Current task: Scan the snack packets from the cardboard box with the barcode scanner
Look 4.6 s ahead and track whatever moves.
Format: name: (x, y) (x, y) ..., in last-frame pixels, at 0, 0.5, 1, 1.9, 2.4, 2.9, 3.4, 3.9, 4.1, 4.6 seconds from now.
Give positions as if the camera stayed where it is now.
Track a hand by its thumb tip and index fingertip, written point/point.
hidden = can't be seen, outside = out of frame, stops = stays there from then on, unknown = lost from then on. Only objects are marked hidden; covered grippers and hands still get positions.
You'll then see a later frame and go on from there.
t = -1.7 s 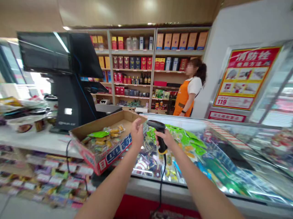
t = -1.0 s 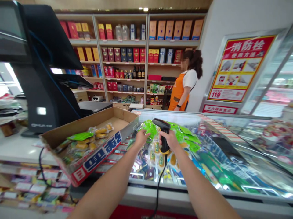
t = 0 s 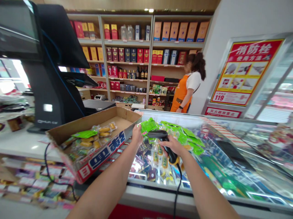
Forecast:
black corded barcode scanner: (165, 142) (166, 140) (164, 136) (158, 131) (169, 135) (170, 134) (170, 135) (171, 135) (171, 136) (157, 130)
green snack packet: (147, 126) (148, 127) (137, 128) (114, 132) stops
green snack packet: hidden hidden hidden hidden (151, 127) (151, 128) (150, 127) (151, 128) (150, 128) (126, 114)
right hand: (158, 143)/(163, 148) (160, 140)/(161, 142) (158, 135)/(158, 136) (153, 131)/(155, 134) (164, 132)/(164, 135) (165, 133)/(165, 136) (164, 133)/(165, 139) (164, 134)/(166, 140) (164, 134)/(166, 139) (150, 129)/(152, 132)

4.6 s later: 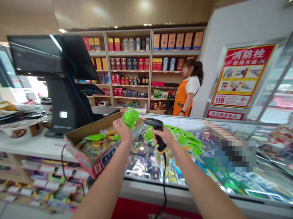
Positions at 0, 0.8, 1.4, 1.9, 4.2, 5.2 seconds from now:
black corded barcode scanner: (158, 131) (174, 145) (178, 157) (173, 157) (171, 132) (168, 144)
green snack packet: (130, 118) (111, 140) stops
small clear snack packet: hidden (161, 151) (152, 139) (152, 138) hidden hidden
left hand: (121, 120)/(121, 120) (155, 146)/(155, 145) (153, 142)/(151, 140) (153, 140)/(151, 139) (151, 131)/(148, 133) (150, 133)/(146, 135)
right hand: (152, 131)/(154, 134) (167, 143)/(168, 147) (172, 153)/(172, 155) (169, 153)/(167, 153) (166, 130)/(167, 132) (162, 145)/(165, 146)

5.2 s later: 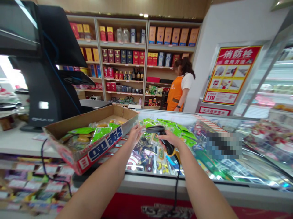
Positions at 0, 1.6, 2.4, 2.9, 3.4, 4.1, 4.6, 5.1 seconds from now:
black corded barcode scanner: (162, 136) (145, 121) (170, 127) (168, 128) (165, 132) (165, 133) (163, 127) (146, 120)
small clear snack packet: (141, 128) (121, 114) hidden hidden hidden hidden hidden hidden
small clear snack packet: hidden hidden (155, 135) (153, 132) (142, 122) (143, 122) (135, 116) (123, 110)
left hand: (144, 126)/(140, 127) (122, 109)/(119, 112) (153, 139)/(150, 139) (150, 134)/(147, 134) (142, 121)/(139, 124) (143, 121)/(140, 124) (134, 117)/(133, 120) (123, 110)/(121, 108)
right hand: (156, 137)/(159, 138) (138, 121)/(142, 124) (165, 125)/(165, 126) (163, 127)/(163, 128) (160, 133)/(162, 135) (160, 134)/(161, 136) (156, 127)/(158, 129) (139, 121)/(143, 123)

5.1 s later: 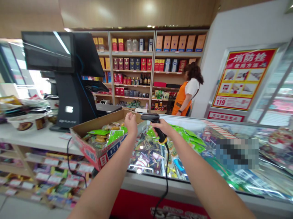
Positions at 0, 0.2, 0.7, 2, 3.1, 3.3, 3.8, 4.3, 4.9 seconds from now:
black corded barcode scanner: (156, 125) (167, 127) (178, 132) (173, 137) (171, 132) (162, 123) (165, 126) (177, 131) (175, 133)
small clear snack packet: hidden hidden (165, 138) (155, 123) (150, 122) (142, 117) hidden hidden hidden
small clear snack packet: hidden hidden hidden hidden hidden hidden hidden (166, 141) (153, 125)
left hand: (134, 114)/(133, 112) (156, 127)/(156, 127) (164, 137)/(162, 139) (156, 126)/(150, 129) (152, 122)/(149, 126) (140, 115)/(138, 118) (154, 123)/(152, 122) (166, 141)/(163, 142) (155, 125)/(149, 128)
right hand: (150, 125)/(153, 127) (161, 126)/(163, 128) (173, 130)/(173, 132) (168, 137)/(168, 139) (166, 131)/(167, 133) (156, 123)/(158, 125) (159, 126)/(161, 127) (172, 129)/(172, 130) (171, 131)/(170, 132)

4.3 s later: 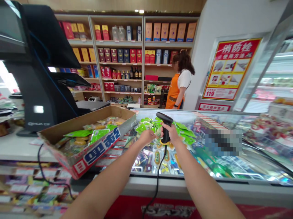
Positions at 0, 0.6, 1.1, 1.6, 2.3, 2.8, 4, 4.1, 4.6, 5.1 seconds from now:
black corded barcode scanner: (166, 126) (164, 128) (160, 132) (161, 132) (149, 123) (160, 122) (168, 125) (169, 127) (168, 130) (164, 134)
small clear snack packet: (157, 136) (142, 121) (140, 120) (134, 116) (125, 110) hidden hidden hidden hidden hidden
small clear snack packet: hidden hidden hidden hidden hidden hidden (158, 134) (157, 128) (151, 123) (143, 125)
left hand: (156, 137)/(153, 138) (144, 122)/(138, 124) (142, 121)/(138, 124) unknown
right hand: (161, 124)/(161, 125) (159, 127)/(159, 128) (155, 133)/(157, 134) (155, 133)/(156, 134) (143, 123)/(146, 125) (153, 121)/(154, 122) (164, 123)/(163, 124) (165, 124)/(164, 126) (164, 128)/(162, 129) (159, 135)/(159, 136)

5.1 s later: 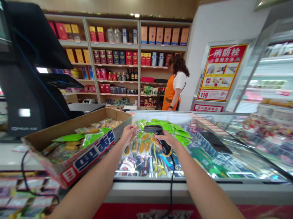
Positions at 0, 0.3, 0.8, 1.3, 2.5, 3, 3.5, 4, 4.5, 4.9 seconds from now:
black corded barcode scanner: (159, 136) (159, 137) (159, 137) (159, 137) (152, 129) (154, 133) (153, 135) (153, 135) (153, 134) (141, 122)
small clear snack packet: hidden hidden hidden hidden (135, 135) (135, 130) (135, 128) (135, 128) (135, 127) hidden
left hand: (139, 126)/(134, 129) (139, 126)/(135, 129) (140, 126)/(134, 129) (139, 126)/(134, 128) (136, 133)/(134, 134) (140, 128)/(134, 129) (137, 125)/(133, 125) stops
right hand: (155, 137)/(155, 138) (154, 138)/(155, 140) (154, 139)/(156, 141) (154, 139)/(156, 142) (147, 129)/(148, 130) (148, 134)/(149, 135) (148, 136)/(150, 137) (148, 136)/(151, 139) (148, 134)/(150, 136) (135, 122)/(138, 125)

